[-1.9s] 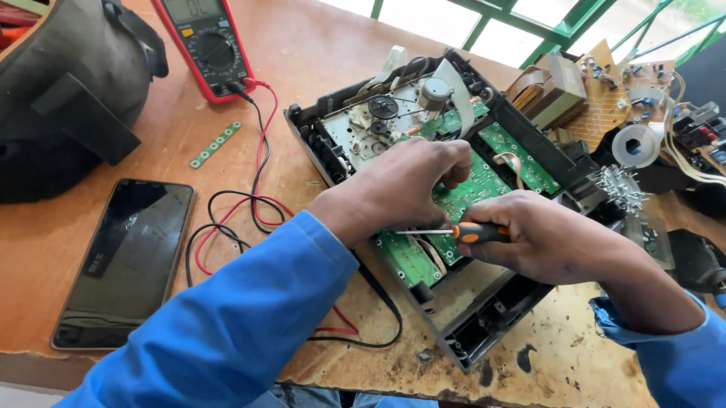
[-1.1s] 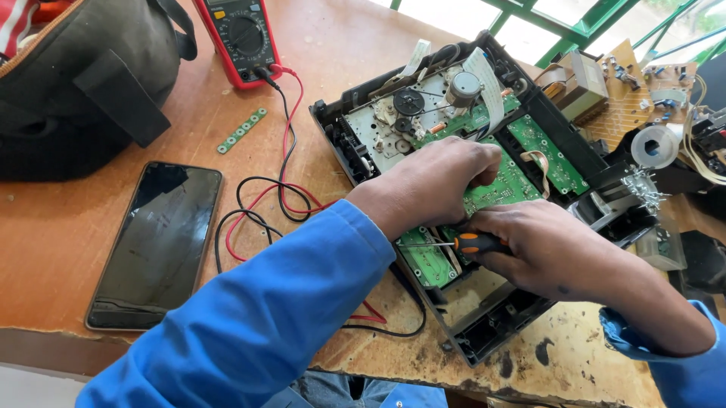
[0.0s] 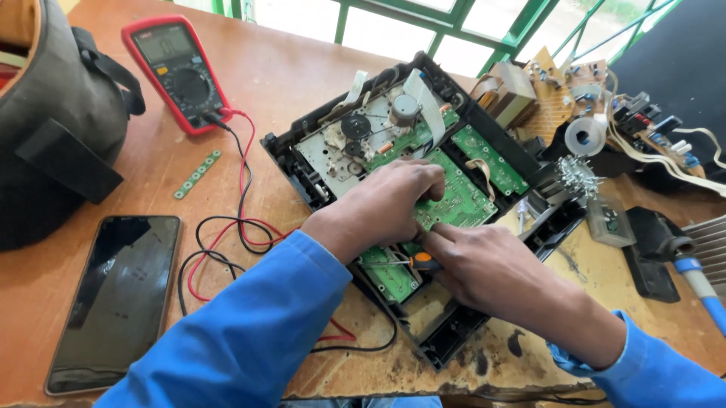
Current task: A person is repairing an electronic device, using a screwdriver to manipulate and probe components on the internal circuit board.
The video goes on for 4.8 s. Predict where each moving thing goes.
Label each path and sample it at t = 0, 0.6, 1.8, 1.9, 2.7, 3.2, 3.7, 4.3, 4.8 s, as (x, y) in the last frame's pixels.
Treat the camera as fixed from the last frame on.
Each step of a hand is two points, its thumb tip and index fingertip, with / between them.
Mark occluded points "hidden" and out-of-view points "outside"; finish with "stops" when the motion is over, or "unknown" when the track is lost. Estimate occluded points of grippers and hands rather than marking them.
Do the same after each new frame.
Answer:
orange and black screwdriver: (424, 261) (442, 247) (486, 251) (484, 251) (480, 250) (467, 251) (459, 253) stops
left hand: (411, 225)/(430, 203) (430, 239)/(435, 205) (423, 264)/(439, 209) (424, 264)/(441, 208) (425, 268)/(438, 210) (424, 271)/(440, 213) stops
right hand: (439, 267)/(425, 244) (440, 267)/(444, 255) (482, 267)/(489, 234) (481, 269)/(487, 235) (479, 269)/(484, 233) (458, 269)/(469, 224) (452, 254)/(470, 214) (451, 249)/(468, 223) (454, 239)/(475, 230)

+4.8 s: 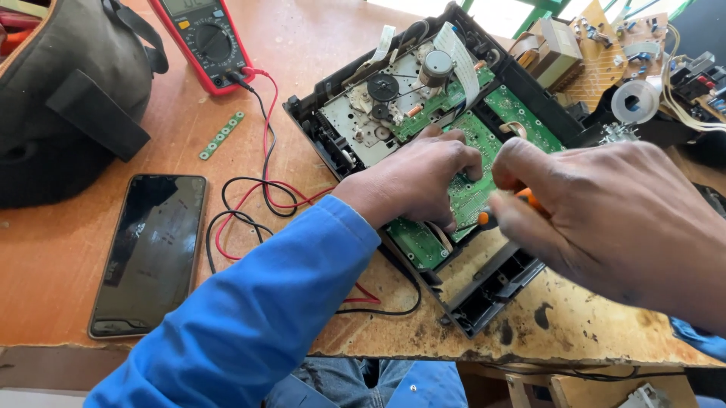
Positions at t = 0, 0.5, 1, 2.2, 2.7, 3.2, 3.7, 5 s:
orange and black screwdriver: (497, 214) (493, 211) (502, 221) (628, 136) (704, 112) (701, 126) (662, 125) (717, 121)
left hand: (456, 240)/(478, 179) (454, 240)/(476, 182) (457, 240)/(480, 178) (447, 234)/(480, 178) (456, 228)/(494, 171) (457, 219)/(489, 167) (478, 200)/(497, 170) (507, 214)/(528, 151)
right hand: (496, 200)/(518, 191) (491, 201)/(512, 174) (494, 212)/(520, 194) (631, 152)/(680, 115) (683, 121)/(681, 114) (677, 123)/(664, 124) (629, 123)/(634, 125) (667, 105)/(663, 99)

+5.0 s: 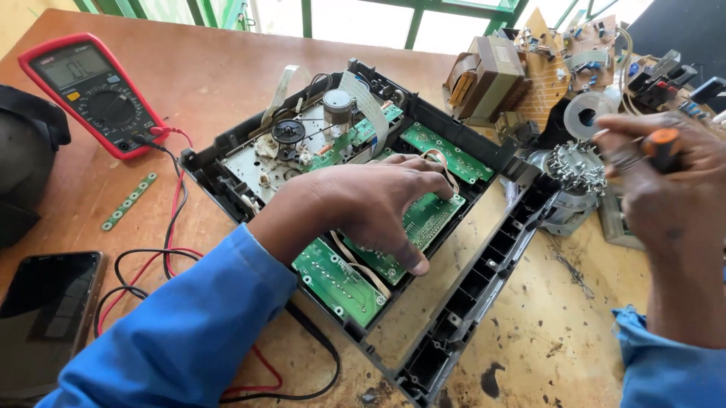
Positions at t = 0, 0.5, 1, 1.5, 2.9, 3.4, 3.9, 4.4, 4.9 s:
orange and black screwdriver: (662, 145) (500, 179) (487, 193) (483, 186) (482, 195) (486, 193) (503, 202) (499, 200) (517, 194)
left hand: (421, 273)/(453, 192) (422, 292)/(458, 191) (422, 295)/(459, 191) (429, 295)/(452, 177) (418, 296)/(462, 181) (427, 294)/(458, 169) (424, 193)/(446, 201) (434, 184)/(446, 195) (433, 191)/(451, 194)
right hand: (605, 129)/(599, 121) (470, 199)/(464, 191) (460, 212)/(469, 204) (456, 210)/(486, 216) (450, 207)/(489, 222) (458, 210)/(480, 213) (480, 201)/(485, 194) (496, 215)/(487, 189) (483, 195)/(483, 206)

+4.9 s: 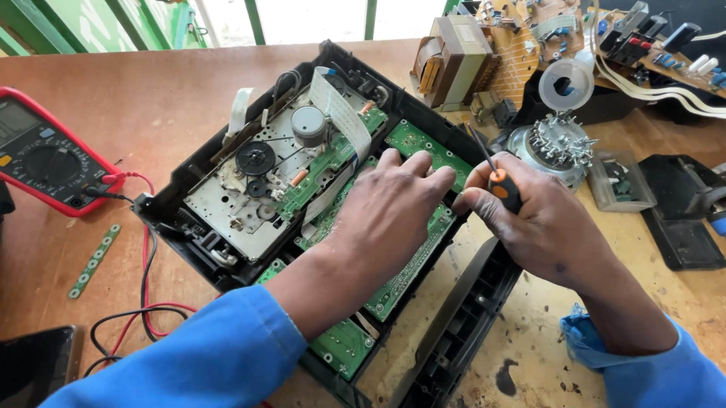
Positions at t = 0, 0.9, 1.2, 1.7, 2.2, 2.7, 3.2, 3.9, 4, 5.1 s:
orange and black screwdriver: (501, 186) (491, 198) (492, 211) (493, 226) (501, 231) (500, 230) (497, 227) (460, 217) (458, 217) (451, 217)
open black electronic device with green circuit boards: (346, 221) (345, 217) (348, 226) (341, 223) (341, 219) (341, 219) (341, 219) (341, 229) (340, 227) (331, 238)
left hand: (414, 195)/(433, 195) (444, 199)/(435, 210) (438, 204)/(437, 201) (449, 230)/(428, 214) (446, 218)/(423, 208) (439, 226)/(448, 222) (432, 241)/(446, 222) (427, 250)/(436, 219) (431, 249)/(440, 212) (417, 250)/(434, 215)
right hand: (466, 192)/(469, 203) (464, 206)/(459, 218) (469, 212)/(476, 227) (466, 222)/(470, 224) (465, 225)/(473, 227) (468, 225)/(475, 231) (468, 227)/(473, 227) (440, 230)/(469, 233) (440, 233)/(472, 235) (438, 237)/(466, 242)

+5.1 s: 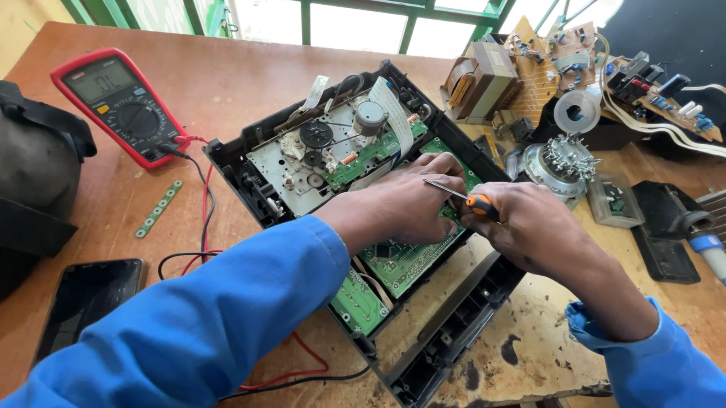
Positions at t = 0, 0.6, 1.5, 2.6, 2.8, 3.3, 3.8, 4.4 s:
orange and black screwdriver: (480, 205) (484, 204) (550, 192) (534, 196) (533, 197) (517, 181) (517, 175) (517, 190)
left hand: (450, 228)/(465, 202) (454, 229)/(467, 205) (448, 225)/(463, 216) (448, 229)/(461, 219) stops
right hand: (466, 222)/(491, 227) (463, 217)/(491, 224) (541, 204)/(557, 172) (526, 207)/(540, 184) (526, 208)/(541, 185) (511, 184)/(527, 134) (516, 160)/(521, 128) (534, 151)/(529, 155)

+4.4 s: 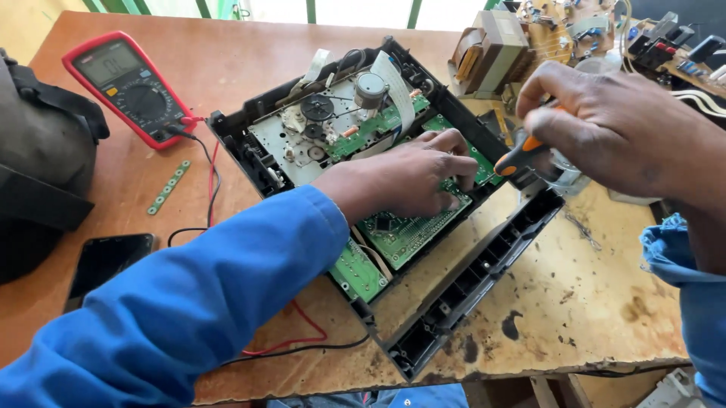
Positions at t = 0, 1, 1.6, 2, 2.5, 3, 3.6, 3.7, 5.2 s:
orange and black screwdriver: (518, 158) (517, 156) (515, 151) (511, 158) (513, 154) (505, 158) (509, 163) (506, 165) (491, 127)
left hand: (452, 206)/(465, 195) (457, 209)/(467, 197) (458, 211)/(464, 198) (456, 209)/(466, 195) (441, 202)/(478, 180) (439, 205)/(480, 166) (439, 90)/(468, 103) (428, 79)/(458, 94) (432, 87)/(430, 109)
right hand: (534, 115)/(532, 122) (513, 111)/(540, 121) (534, 134)/(535, 112) (525, 136)/(527, 121) (507, 113)/(533, 111) (500, 119)/(525, 115) (495, 141)/(518, 124) (497, 157)/(514, 122) (491, 140)/(509, 134)

